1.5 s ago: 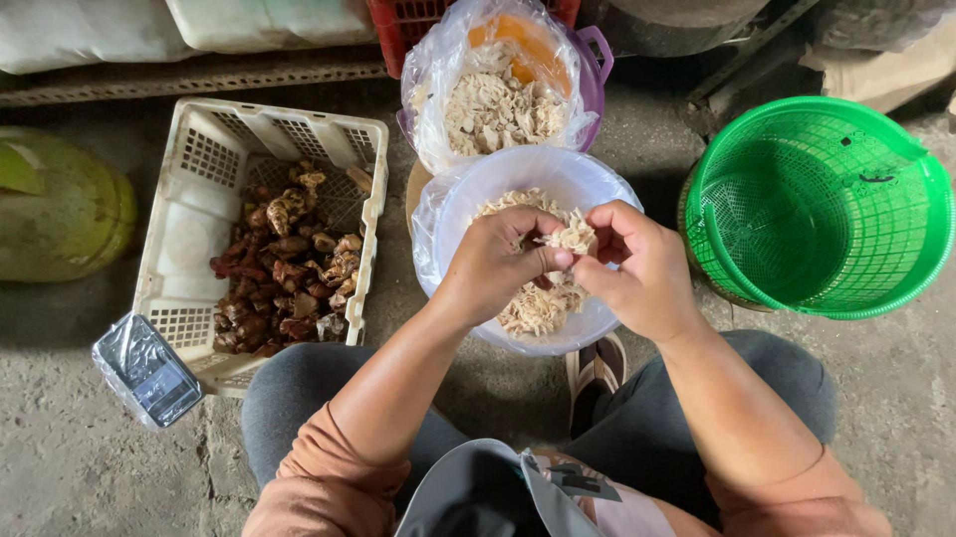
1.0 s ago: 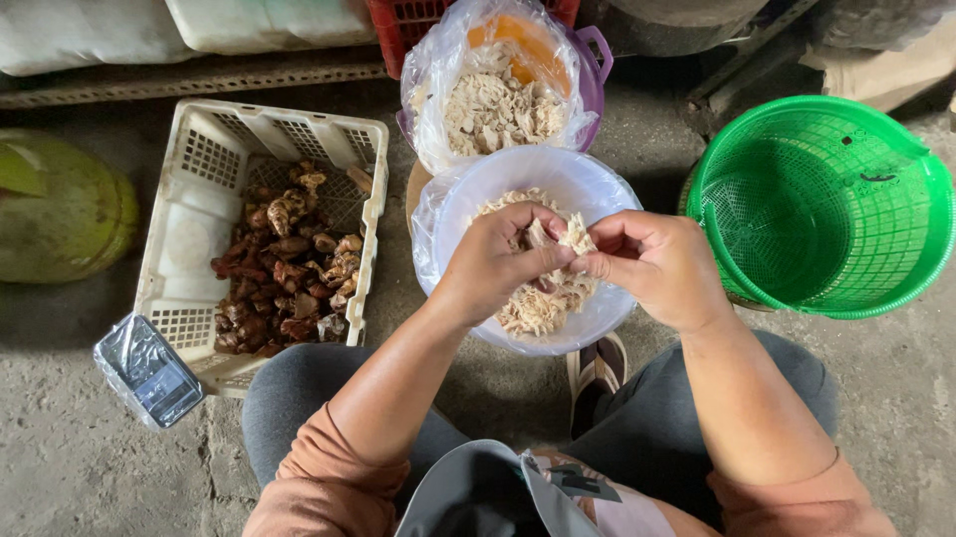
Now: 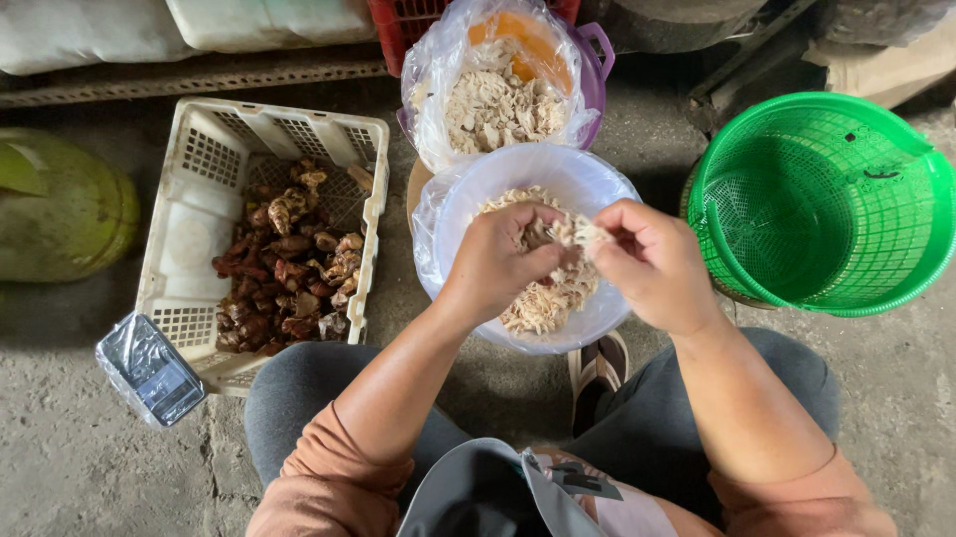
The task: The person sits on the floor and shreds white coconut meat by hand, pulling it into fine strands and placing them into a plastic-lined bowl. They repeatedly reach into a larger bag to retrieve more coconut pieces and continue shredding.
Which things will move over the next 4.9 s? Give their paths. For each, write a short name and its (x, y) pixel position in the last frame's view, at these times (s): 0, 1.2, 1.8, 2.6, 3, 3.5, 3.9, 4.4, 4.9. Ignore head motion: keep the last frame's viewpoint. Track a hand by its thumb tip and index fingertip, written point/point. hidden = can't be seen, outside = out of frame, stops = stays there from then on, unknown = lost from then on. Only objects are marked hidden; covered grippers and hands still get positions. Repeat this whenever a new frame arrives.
left hand: (563, 249)/(563, 225) (553, 245)/(545, 226) (526, 238)/(552, 213) (554, 245)/(545, 226) (557, 242)/(553, 224) (568, 252)/(557, 241) (564, 254)/(553, 243) (562, 247)/(551, 229) (561, 253)/(558, 240)
right hand: (590, 245)/(589, 239) (601, 242)/(608, 232) (577, 235)/(588, 214) (584, 234)/(599, 221) (576, 252)/(575, 232) (591, 241)/(590, 228) (576, 257)/(573, 238) (602, 233)/(597, 219) (574, 268)/(572, 242)

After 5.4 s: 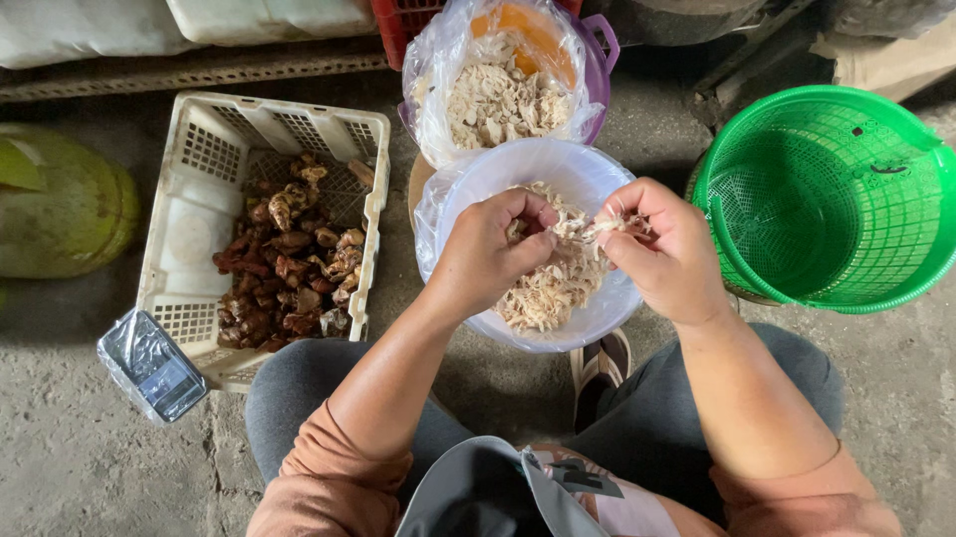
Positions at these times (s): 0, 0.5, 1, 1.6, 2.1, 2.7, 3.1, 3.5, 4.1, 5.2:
small clump of white coconut meat: (586, 227) (580, 233) (503, 197) (512, 189) (549, 219) (562, 211) (551, 216) (560, 226) (555, 217) (554, 219)
left hand: (553, 237)/(550, 227) (556, 244)/(554, 238) (518, 210)/(511, 175) (539, 213)/(518, 165) (546, 240)/(546, 196) (539, 223)/(539, 210) (539, 223)/(536, 210) (560, 242)/(558, 219) (547, 221)/(550, 211) (548, 238)/(539, 211)
right hand: (599, 234)/(604, 224) (589, 249)/(586, 235) (570, 283)/(556, 240) (577, 287)/(556, 297) (564, 253)/(569, 217) (580, 225)/(571, 204) (566, 242)/(562, 208) (566, 249)/(576, 227) (585, 235)/(581, 216) (586, 238)/(583, 208)

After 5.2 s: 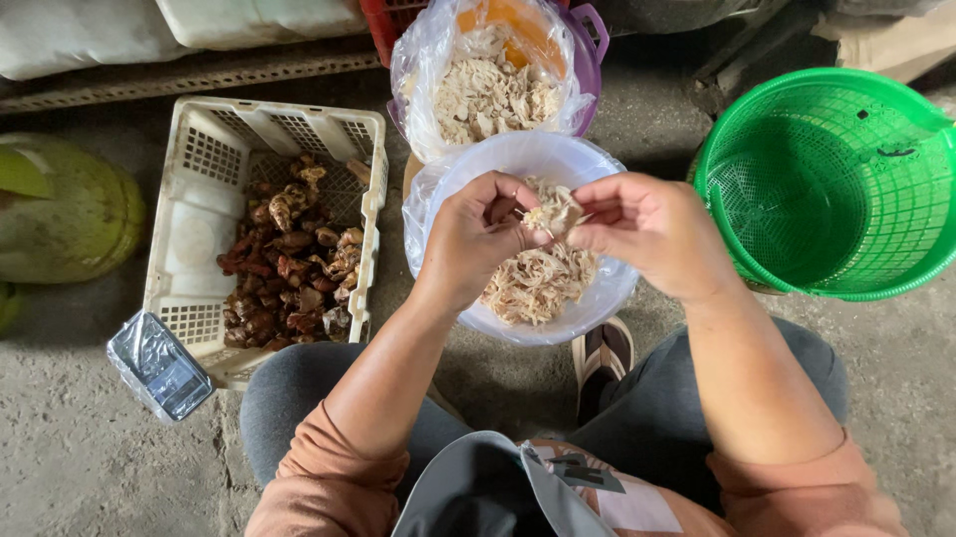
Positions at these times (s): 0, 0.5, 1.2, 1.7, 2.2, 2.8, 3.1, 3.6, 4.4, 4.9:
small clump of white coconut meat: (550, 212) (565, 228) (562, 222) (570, 203) (560, 209) (571, 199) (555, 213) (554, 217) (554, 218) (565, 207)
left hand: (544, 231)/(534, 205) (557, 245)/(549, 219) (557, 233)/(551, 218) (542, 219)/(536, 202) (544, 227)/(541, 220) (525, 208)/(526, 203) (546, 221)/(542, 205) (555, 235)/(549, 222) (544, 235)/(555, 199) (545, 227)/(548, 202)
right hand: (581, 230)/(579, 201) (571, 251)/(571, 222) (574, 243)/(578, 214) (595, 213)/(599, 188) (596, 202)/(599, 193) (601, 205)/(602, 193) (576, 231)/(575, 225) (581, 229)/(578, 217) (564, 227)/(569, 205) (595, 204)/(596, 188)

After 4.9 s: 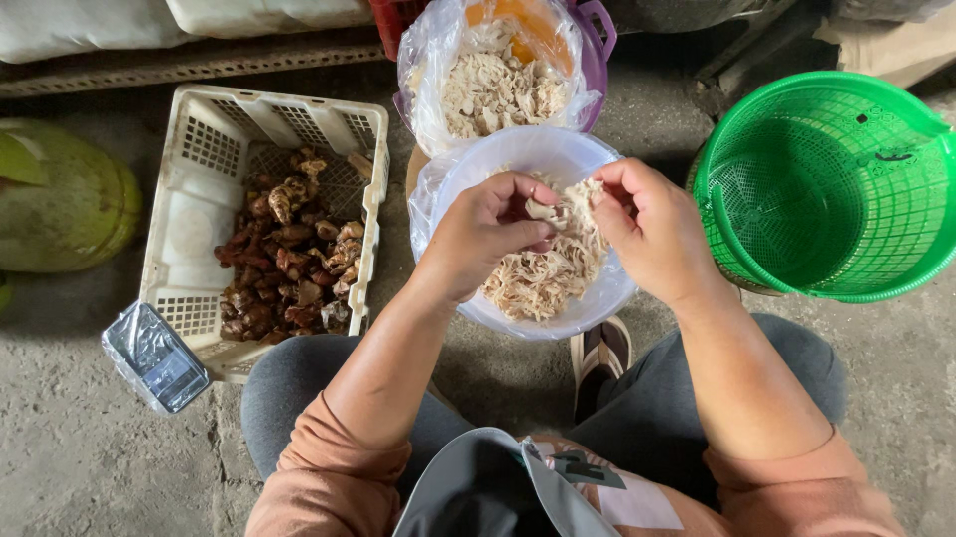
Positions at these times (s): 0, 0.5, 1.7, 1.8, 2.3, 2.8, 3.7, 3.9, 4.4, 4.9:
small clump of white coconut meat: (568, 204) (562, 205) (608, 209) (609, 211) (603, 200) (599, 191) (585, 196) (580, 192) (616, 219) hidden
left hand: (548, 224)/(551, 199) (551, 210)/(544, 200) (534, 203)/(526, 195) (524, 206)/(530, 195) (502, 190)/(518, 183) (541, 198)/(534, 175) (567, 216)/(561, 207) (545, 203)/(545, 194) (557, 232)/(547, 221) (577, 263)/(566, 234)
right hand: (598, 202)/(599, 186) (578, 208)/(571, 200) (584, 217)/(612, 197) (593, 213)/(606, 198) (559, 203)/(549, 187) (609, 201)/(583, 182) (584, 211)/(591, 197) (596, 213)/(597, 192) (601, 236)/(624, 227) (508, 114)/(492, 95)

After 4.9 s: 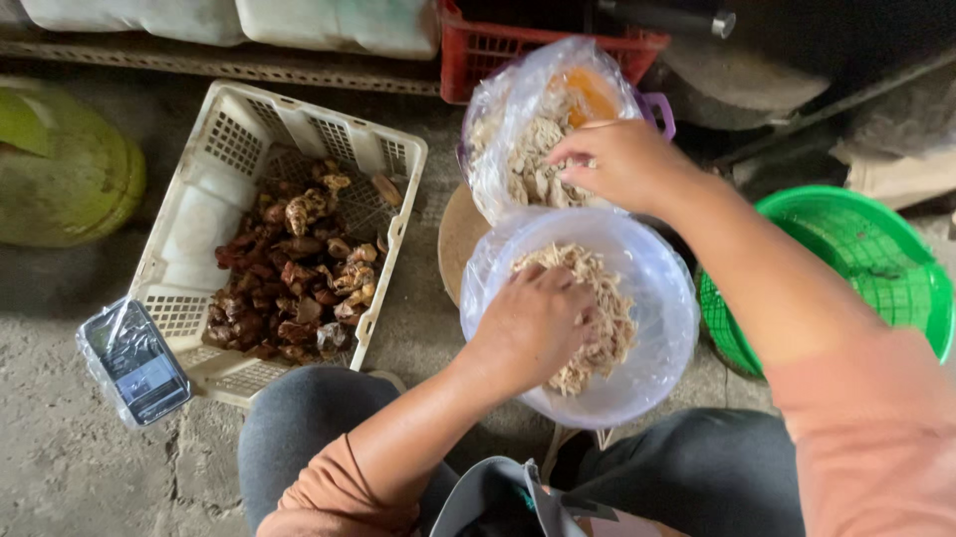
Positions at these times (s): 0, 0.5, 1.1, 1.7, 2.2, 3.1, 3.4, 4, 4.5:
large chunk of white coconut meat: hidden hidden (565, 126) (631, 158) (593, 257) (583, 280) (596, 276) (585, 271) (579, 289)
left hand: (594, 333)/(587, 302) (614, 347)/(595, 311) (614, 316)/(601, 283) (534, 196)/(550, 182) (559, 223)/(596, 239) (564, 273)/(569, 276) (547, 254)/(561, 258) (569, 286)/(572, 274) (578, 306)/(581, 275)
right hand: (551, 178)/(538, 156) (516, 181)/(503, 116) (544, 148)/(546, 117) (640, 168)/(611, 130) (611, 299)/(616, 234) (589, 306)/(596, 257) (610, 290)/(623, 259) (624, 280)/(617, 246) (602, 290)/(598, 275)

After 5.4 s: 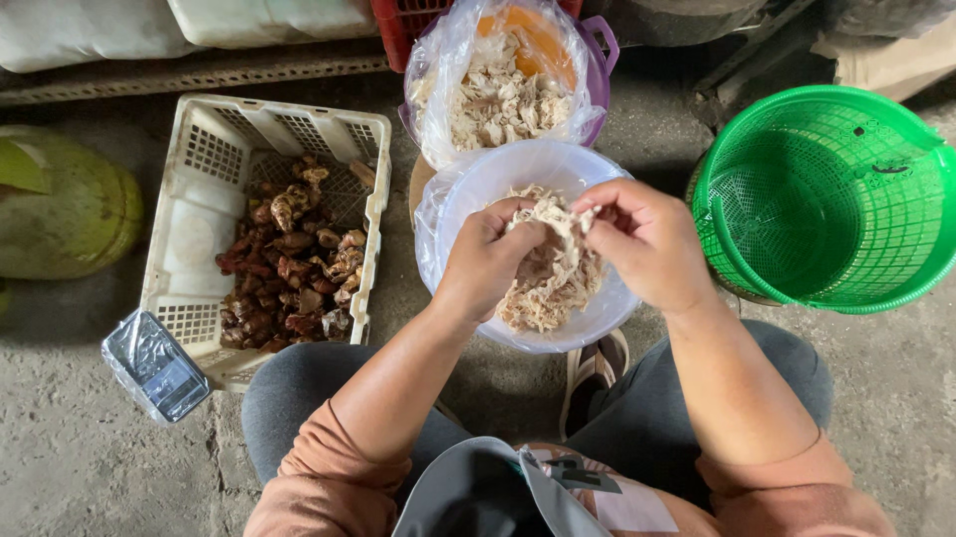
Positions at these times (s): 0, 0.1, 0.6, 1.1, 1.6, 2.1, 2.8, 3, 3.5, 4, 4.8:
large chunk of white coconut meat: (553, 230) (557, 219) (555, 228) (552, 216) (549, 223) (535, 208) (525, 206) (527, 205) (541, 227) (518, 201) (513, 180)
left hand: (538, 226)/(551, 219) (541, 229)/(553, 214) (558, 240)/(561, 213) (542, 228)/(541, 209) (552, 242)/(556, 218) (542, 222)/(528, 202) (543, 222)/(544, 201) (539, 219)/(540, 199) (555, 237)/(557, 225) (547, 218)/(537, 200) (538, 189)/(528, 169)
right hand: (585, 225)/(576, 209) (598, 211)/(589, 199) (580, 233)/(574, 203) (608, 223)/(593, 192) (568, 236)/(575, 208) (607, 227)/(588, 198) (585, 233)/(595, 216) (602, 231)/(585, 218) (582, 249)/(566, 216) (614, 220)/(591, 206) (559, 251)/(563, 223)

